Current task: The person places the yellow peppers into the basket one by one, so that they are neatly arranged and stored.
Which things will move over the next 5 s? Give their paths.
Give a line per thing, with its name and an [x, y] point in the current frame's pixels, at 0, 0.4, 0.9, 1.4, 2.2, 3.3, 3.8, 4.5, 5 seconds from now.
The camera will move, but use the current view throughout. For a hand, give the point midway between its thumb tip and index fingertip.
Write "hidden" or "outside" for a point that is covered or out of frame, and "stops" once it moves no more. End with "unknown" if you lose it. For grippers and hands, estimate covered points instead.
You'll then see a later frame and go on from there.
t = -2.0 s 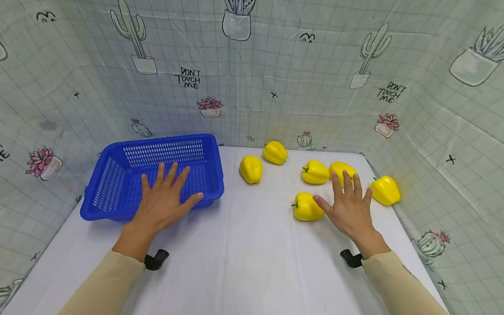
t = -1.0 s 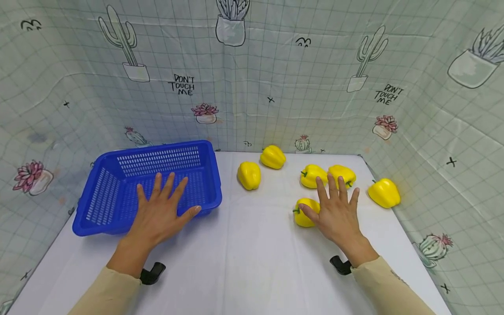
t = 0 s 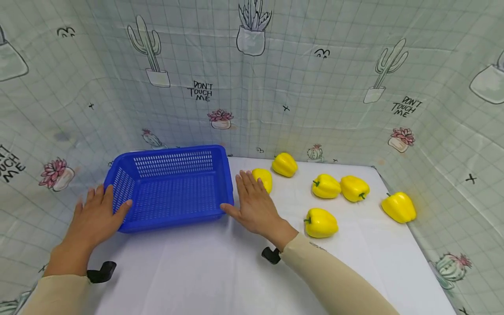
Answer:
blue plastic basket: [171, 188] [179, 190] [199, 199] [209, 203] stops
left hand: [127, 191] [131, 193] [152, 200] [156, 204] [151, 202] [151, 208] stops
right hand: [234, 189] [231, 202] [251, 219] [260, 227] [261, 226] [261, 226] [261, 226] [284, 189] [274, 178]

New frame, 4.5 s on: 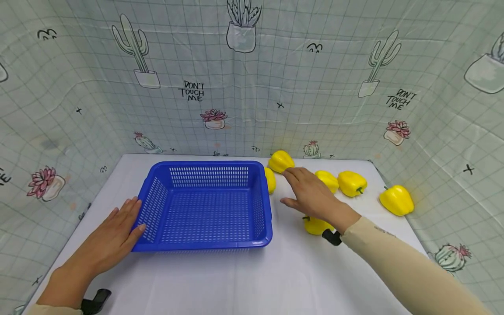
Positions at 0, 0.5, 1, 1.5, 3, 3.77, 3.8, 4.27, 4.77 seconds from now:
blue plastic basket: [204, 207] [204, 207] [204, 207] [206, 206] [226, 201] stops
yellow bell pepper: [270, 180] [270, 180] [271, 181] [271, 170] [221, 160] [201, 183] [200, 183] [198, 186] [195, 188]
left hand: [148, 213] [148, 213] [148, 213] [150, 211] [174, 200] stops
right hand: [281, 187] [270, 176] [265, 181] [273, 171] [226, 162] [206, 183] [206, 184] [204, 187] [202, 190]

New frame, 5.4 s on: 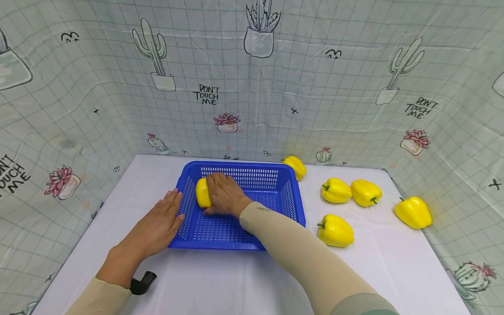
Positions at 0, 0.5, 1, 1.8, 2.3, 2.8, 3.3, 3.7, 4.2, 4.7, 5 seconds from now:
yellow bell pepper: [295, 167] [295, 167] [295, 167] [295, 167] [294, 171] [294, 170] [299, 162] [305, 158] [294, 148] [250, 158] [236, 177]
right hand: [209, 196] [226, 180] [287, 171] [298, 162] [292, 166] [292, 172] [301, 164] [307, 159] [295, 150] [252, 159] [239, 177]

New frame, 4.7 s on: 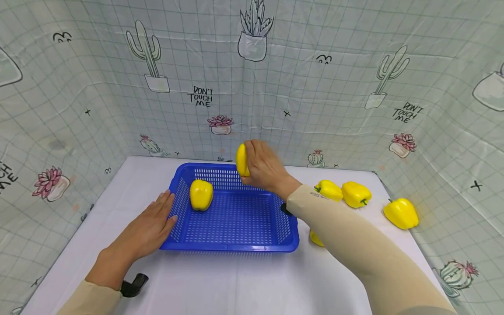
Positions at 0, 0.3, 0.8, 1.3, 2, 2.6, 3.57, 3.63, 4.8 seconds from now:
yellow bell pepper: [243, 160] [229, 179] [227, 191] [227, 195] [227, 196] [226, 196] [231, 196] stops
right hand: [246, 161] [232, 178] [230, 191] [230, 195] [229, 196] [228, 195] [270, 159] [278, 158] [328, 190]

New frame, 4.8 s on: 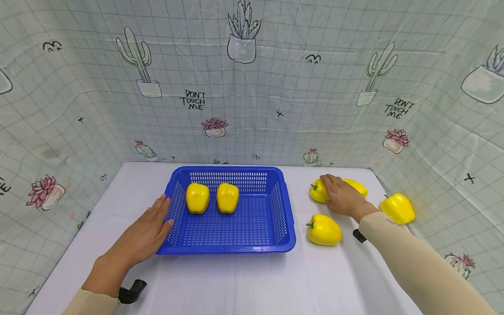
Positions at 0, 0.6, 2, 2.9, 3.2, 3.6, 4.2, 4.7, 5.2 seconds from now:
yellow bell pepper: [320, 191] [320, 193] [315, 180] [267, 172] [256, 184] [255, 191] [254, 194] stops
right hand: [324, 188] [324, 189] [317, 180] [270, 173] [259, 185] [259, 192] [258, 196] [259, 200] [259, 202]

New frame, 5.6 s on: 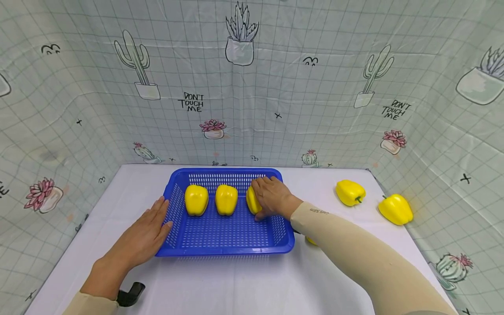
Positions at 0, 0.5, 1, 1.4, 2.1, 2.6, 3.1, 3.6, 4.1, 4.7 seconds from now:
yellow bell pepper: [311, 242] [311, 242] [311, 242] [311, 242] [326, 234] [328, 225] [329, 228] [326, 223] [324, 216] [318, 200]
right hand: [257, 203] [256, 195] [278, 180] [307, 196] [321, 225] [324, 219] [325, 219] [321, 217] [321, 211] [315, 195]

